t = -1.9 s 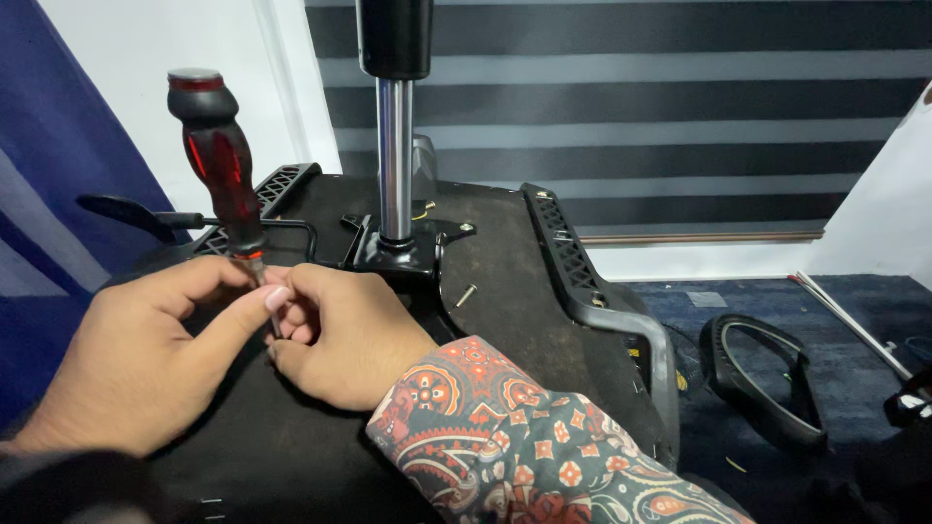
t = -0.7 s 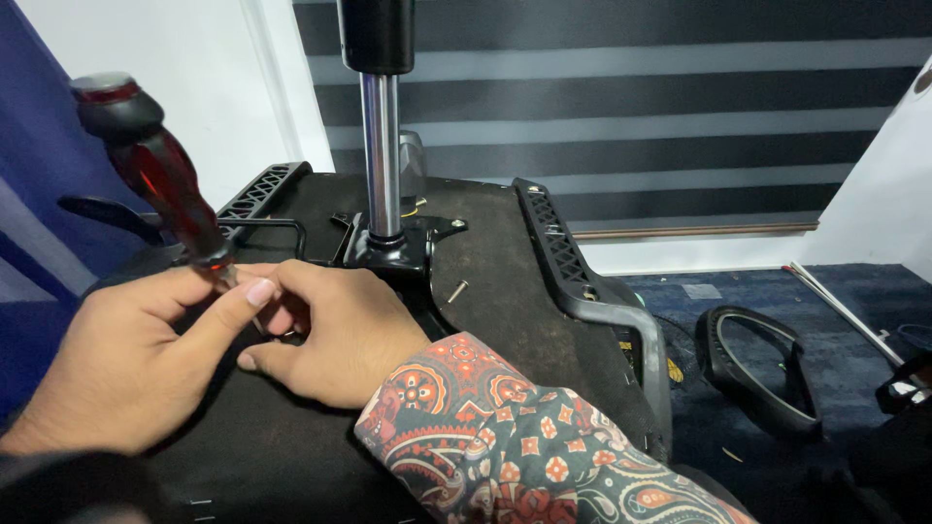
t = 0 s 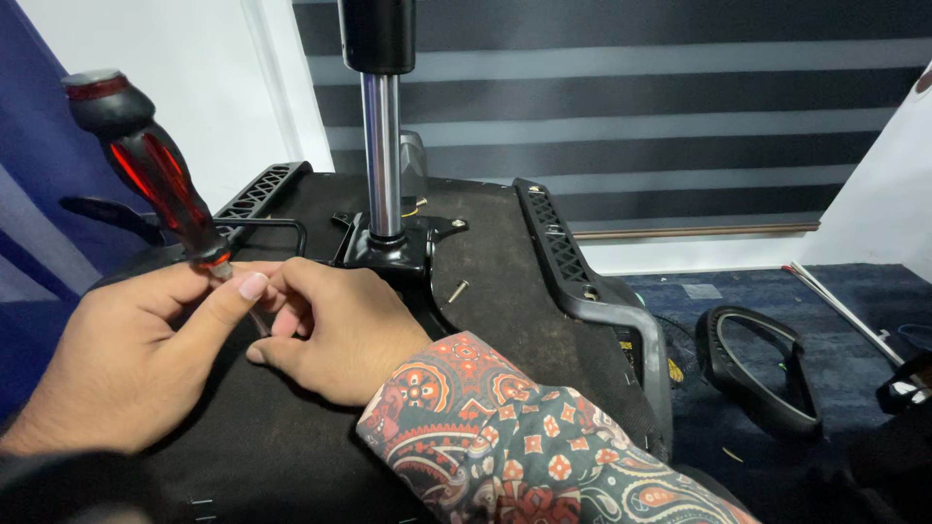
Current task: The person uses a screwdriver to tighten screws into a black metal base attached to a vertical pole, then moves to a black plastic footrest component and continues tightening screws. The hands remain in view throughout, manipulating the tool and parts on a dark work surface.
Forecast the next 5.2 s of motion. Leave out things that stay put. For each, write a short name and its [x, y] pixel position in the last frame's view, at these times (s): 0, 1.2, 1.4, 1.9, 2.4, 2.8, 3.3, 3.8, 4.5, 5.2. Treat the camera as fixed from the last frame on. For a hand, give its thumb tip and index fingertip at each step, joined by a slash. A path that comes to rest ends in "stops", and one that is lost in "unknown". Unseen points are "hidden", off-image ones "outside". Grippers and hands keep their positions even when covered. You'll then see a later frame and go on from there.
red and black screwdriver: [192, 227] [192, 219] [191, 219] [187, 221] [189, 221] [186, 224] [180, 221] [167, 223] [155, 221] [140, 216]
left hand: [250, 287]/[269, 293] [251, 290]/[257, 302] [248, 289]/[261, 303] [251, 292]/[266, 300] [250, 294]/[259, 303] [255, 294]/[273, 294] [249, 288]/[266, 306] [245, 281]/[267, 294] [230, 277]/[251, 286] [217, 270]/[234, 295]
right hand: [258, 359]/[269, 302] [264, 354]/[250, 286] [254, 362]/[256, 279] [260, 361]/[266, 290] [260, 361]/[277, 300] [256, 366]/[262, 292] [257, 364]/[244, 273] [258, 366]/[241, 276] [258, 356]/[263, 297] [257, 334]/[230, 290]

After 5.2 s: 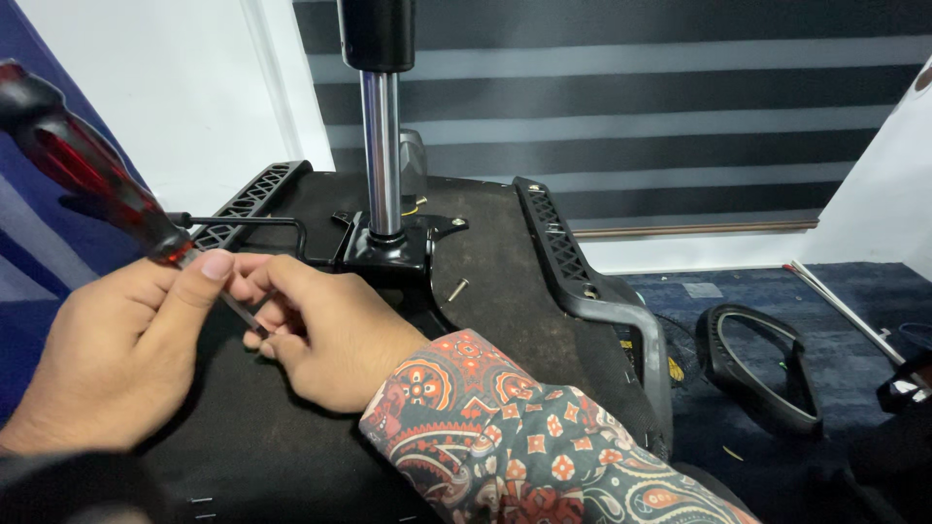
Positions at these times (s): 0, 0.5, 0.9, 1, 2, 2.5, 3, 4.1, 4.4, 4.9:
red and black screwdriver: [137, 213] [129, 190] [215, 234] [238, 252] [257, 264] stops
left hand: [214, 267]/[231, 293] [179, 252]/[210, 288] [215, 277]/[204, 299] [228, 289]/[218, 306] [250, 307]/[256, 317] [264, 326]/[265, 324] [262, 305]/[274, 319] [257, 319]/[261, 319] [265, 307]/[278, 307] [259, 293]/[272, 314]
right hand: [255, 332]/[227, 288] [256, 343]/[247, 307] [253, 350]/[262, 308] [255, 343]/[249, 308] [256, 321]/[270, 303] [278, 303]/[275, 299] [259, 299]/[279, 303] [258, 300]/[278, 304] [268, 300]/[282, 297] [261, 307]/[289, 303]

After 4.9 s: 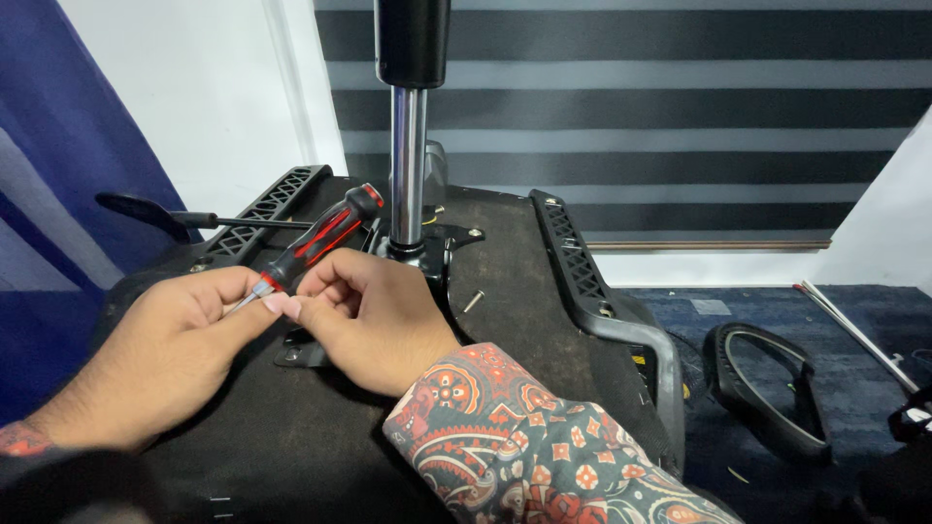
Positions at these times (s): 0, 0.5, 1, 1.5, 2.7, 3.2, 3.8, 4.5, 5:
red and black screwdriver: [288, 265] [291, 271] [291, 266] [294, 268] [282, 258] [282, 258] [322, 263] [437, 223] [508, 240]
small metal screw: hidden [333, 294] [327, 304] [320, 314] hidden hidden [361, 343] stops
left hand: [285, 297]/[295, 318] [285, 302]/[297, 323] [279, 302]/[289, 318] [279, 309]/[287, 320] [270, 293]/[274, 313] [271, 294]/[272, 314] [293, 315]/[305, 316] [337, 373]/[341, 329] [342, 375]/[347, 337]
right hand: [288, 311]/[314, 308] [313, 301]/[321, 291] [299, 314]/[327, 313] [301, 332]/[325, 324] [402, 254]/[397, 275] [347, 336]/[352, 329] [333, 241]/[326, 268] [451, 187]/[449, 218] [558, 163]/[504, 186]

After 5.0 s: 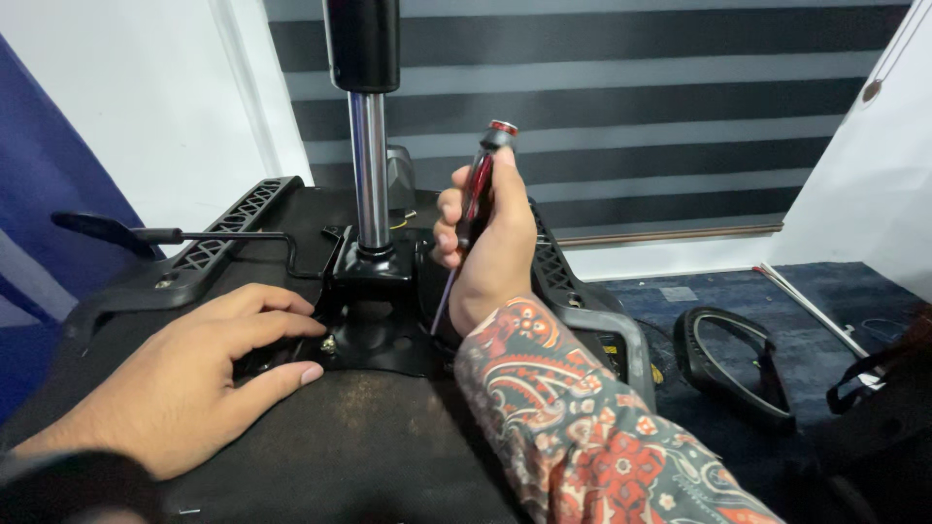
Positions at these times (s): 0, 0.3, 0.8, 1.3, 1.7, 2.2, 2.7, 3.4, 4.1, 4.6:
red and black screwdriver: [470, 230] [474, 221] [456, 228] [456, 235] [447, 233] [446, 232] [444, 211] [385, 258] [348, 276] [327, 284]
small metal screw: [329, 345] [329, 345] [329, 345] [329, 345] [320, 341] [317, 350] [264, 306] [284, 364] [284, 320] hidden
left hand: [313, 374]/[317, 337] [315, 369]/[325, 330] [308, 371]/[320, 341] [313, 368]/[334, 323] [307, 362]/[322, 330] [309, 356]/[321, 336] [251, 294]/[264, 294] [279, 382]/[295, 354] [274, 339]/[286, 321] [277, 333]/[261, 304]
right hand: [513, 151]/[463, 177] [510, 124]/[451, 185] [490, 137]/[430, 211] [492, 142]/[437, 227] [477, 141]/[433, 230] [474, 142]/[431, 230] [485, 114]/[419, 185] [404, 181]/[367, 222] [272, 271]/[316, 299] [263, 310]/[293, 322]

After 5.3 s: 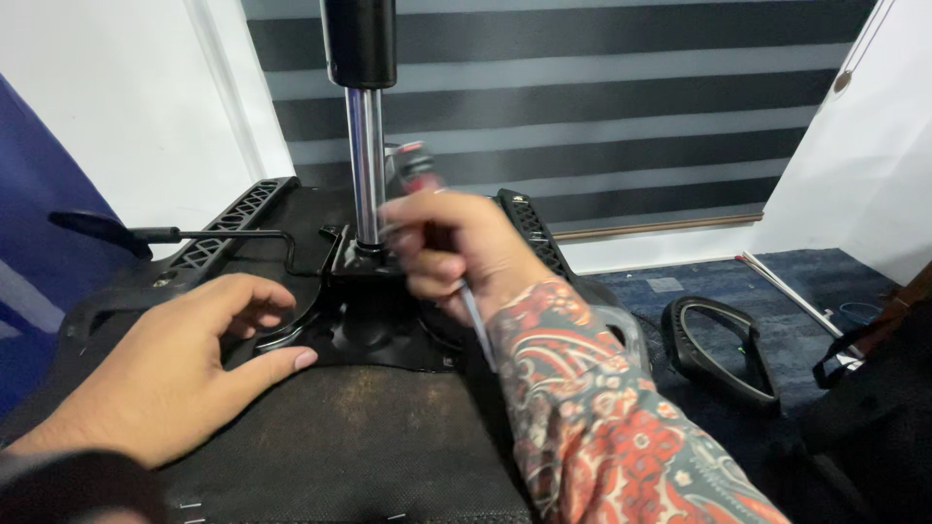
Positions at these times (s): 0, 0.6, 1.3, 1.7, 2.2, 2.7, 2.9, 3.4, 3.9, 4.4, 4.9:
red and black screwdriver: [443, 245] [465, 265] [455, 255] [460, 250] [452, 241] [445, 232] [470, 239] [526, 243] [507, 237] [497, 237] [475, 239]
left hand: [313, 357]/[284, 307] [306, 352]/[286, 320] [264, 329]/[258, 324] [304, 371]/[282, 309] [310, 374]/[272, 347] [309, 372]/[267, 348] [311, 371]/[268, 352] [316, 367]/[273, 346] [324, 366]/[297, 316] [313, 372]/[304, 331] [312, 372]/[330, 335]
right hand: [399, 210]/[412, 219] [424, 274]/[440, 283] [458, 168]/[432, 220] [462, 165]/[435, 218] [465, 161]/[431, 201] [433, 161]/[414, 206] [488, 161]/[459, 194] [573, 165]/[527, 197] [546, 163]/[501, 199] [505, 165]/[473, 199] [477, 178]/[445, 216]

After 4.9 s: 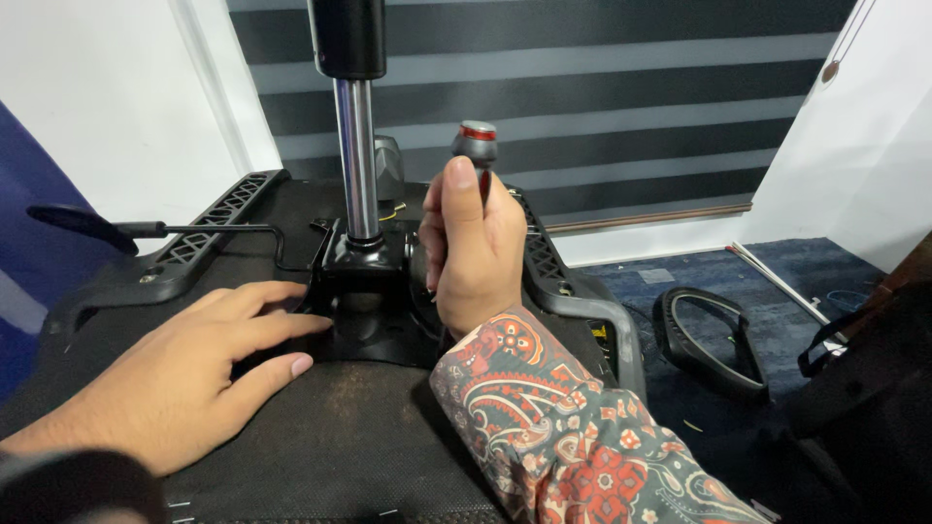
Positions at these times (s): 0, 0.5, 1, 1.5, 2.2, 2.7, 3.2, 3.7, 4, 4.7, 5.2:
red and black screwdriver: [465, 230] [452, 230] [435, 221] [434, 217] [456, 222] [445, 219] [447, 225] [440, 225] [442, 226] [425, 216] [415, 217]
left hand: [301, 367]/[319, 329] [299, 367]/[302, 328] stops
right hand: [465, 167]/[434, 206] [423, 167]/[420, 162] [460, 81]/[418, 167] [445, 97]/[428, 136] [464, 100]/[453, 136] [477, 96]/[435, 133] [429, 133]/[418, 151] [413, 145]/[423, 130] [423, 145]/[440, 117] [372, 149]/[431, 130] [351, 154]/[416, 133]

